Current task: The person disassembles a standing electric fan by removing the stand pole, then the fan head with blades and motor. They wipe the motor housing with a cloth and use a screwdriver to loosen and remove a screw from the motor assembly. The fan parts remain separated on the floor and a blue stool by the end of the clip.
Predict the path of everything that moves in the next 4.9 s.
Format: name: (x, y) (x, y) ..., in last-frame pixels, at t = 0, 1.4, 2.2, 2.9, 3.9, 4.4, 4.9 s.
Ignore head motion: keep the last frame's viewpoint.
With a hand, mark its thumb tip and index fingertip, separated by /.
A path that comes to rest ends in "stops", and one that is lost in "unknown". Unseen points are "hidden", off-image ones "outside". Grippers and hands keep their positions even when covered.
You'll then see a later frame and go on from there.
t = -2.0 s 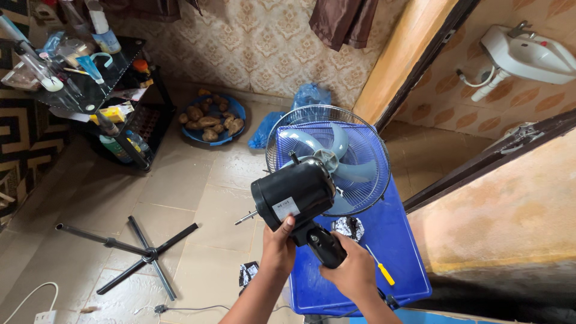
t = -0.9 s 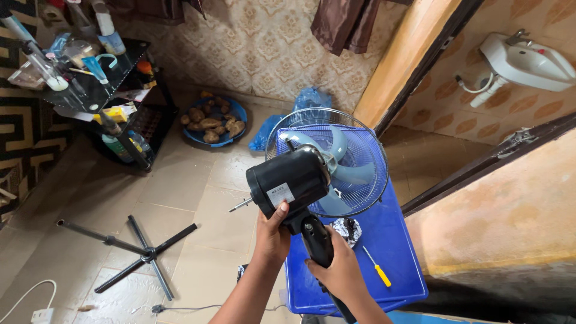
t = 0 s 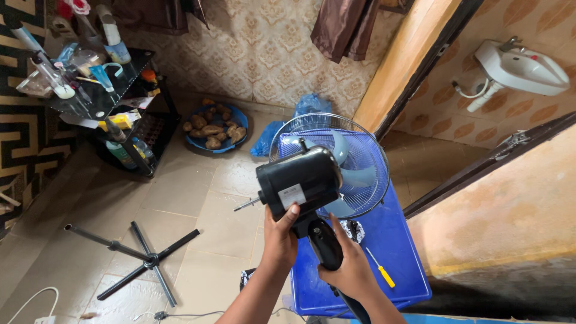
black fan motor head with neck: (299, 183) (301, 187) (261, 186) (236, 180) (259, 187) (235, 185) (216, 208)
left hand: (297, 207)/(288, 189) (298, 228)/(286, 197) (269, 266)/(263, 221) (233, 228)/(238, 221) (248, 227)/(248, 219) (238, 229)/(232, 222) (231, 245)/(218, 239)
right hand: (321, 269)/(333, 212) (304, 268)/(326, 221) (262, 270)/(281, 219) (292, 206)/(283, 183) (288, 194)/(285, 151) (297, 180)/(287, 151) (235, 206)/(225, 172)

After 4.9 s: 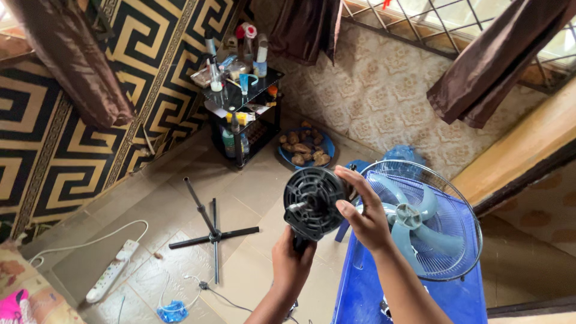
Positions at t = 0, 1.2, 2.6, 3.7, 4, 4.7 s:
black fan motor head with neck: (317, 202) (194, 197) (131, 215) (166, 222) (186, 219) (165, 198)
left hand: (313, 239)/(304, 229) (210, 229)/(206, 223) (167, 200)/(150, 200) (187, 219)/(169, 216) (189, 217)/(173, 214) (206, 202)/(190, 198)
right hand: (339, 204)/(338, 175) (211, 272)/(216, 235) (211, 199)/(209, 196) (203, 200)/(197, 200) (197, 206)/(193, 204) (199, 206)/(191, 205)

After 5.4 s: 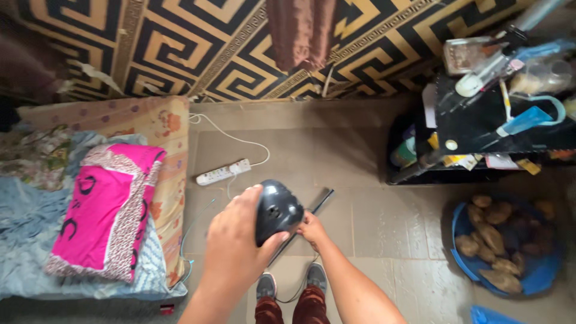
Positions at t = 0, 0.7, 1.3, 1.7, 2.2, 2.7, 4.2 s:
left hand: (288, 234)/(256, 185) (292, 241)/(261, 188) (287, 244)/(256, 190) (281, 245)/(250, 193) (284, 248)/(253, 194) (287, 244)/(254, 194) (289, 246)/(259, 198)
right hand: (292, 222)/(292, 212) (299, 229)/(300, 214) (293, 224)/(296, 209) (299, 225)/(300, 207) (295, 227)/(298, 210) (291, 227)/(297, 212) (291, 228)/(288, 226)

